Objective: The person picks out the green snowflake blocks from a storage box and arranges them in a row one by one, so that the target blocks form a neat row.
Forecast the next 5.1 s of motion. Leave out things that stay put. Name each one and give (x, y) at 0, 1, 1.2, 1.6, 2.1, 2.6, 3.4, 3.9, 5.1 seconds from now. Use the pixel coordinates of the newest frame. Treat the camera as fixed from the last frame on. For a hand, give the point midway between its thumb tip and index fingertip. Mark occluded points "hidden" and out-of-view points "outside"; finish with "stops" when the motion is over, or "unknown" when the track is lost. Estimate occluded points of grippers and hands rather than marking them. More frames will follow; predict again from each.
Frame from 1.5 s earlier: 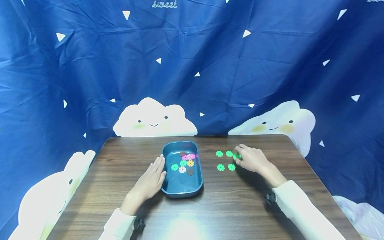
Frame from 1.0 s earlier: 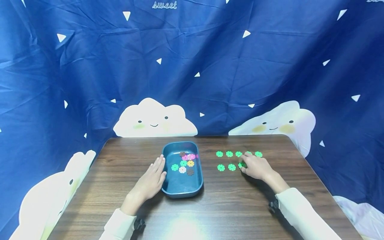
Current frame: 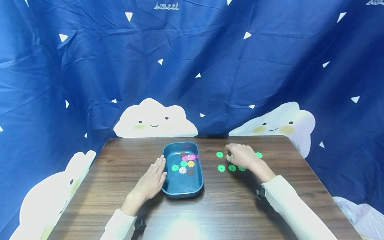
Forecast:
green snowflake block: (175, 168) (175, 168) (175, 168) (174, 168) hidden hidden (200, 152) (230, 153) (252, 167)
right hand: (230, 156) (177, 155) (175, 160) (178, 168) (179, 167) (177, 162) (204, 153) (232, 154) (256, 167)

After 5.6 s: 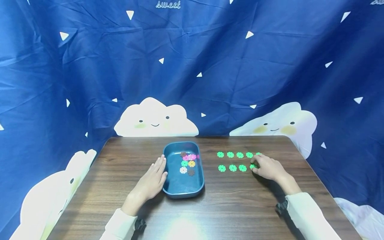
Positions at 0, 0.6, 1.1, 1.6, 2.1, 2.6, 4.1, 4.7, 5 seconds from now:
green snowflake block: (184, 163) (184, 163) (184, 163) (184, 163) (184, 163) (184, 163) (172, 162) (171, 160) (175, 153)
right hand: (255, 165) (228, 149) (198, 143) (184, 147) (181, 156) (185, 161) (176, 161) (176, 160) (179, 154)

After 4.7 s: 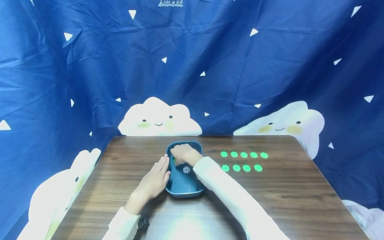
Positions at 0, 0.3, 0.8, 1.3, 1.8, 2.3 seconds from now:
green snowflake block: (174, 160) (178, 153) (203, 140) (236, 140) (262, 154) (268, 166)
right hand: (179, 160) (182, 153) (207, 141) (240, 141) (266, 154) (272, 166)

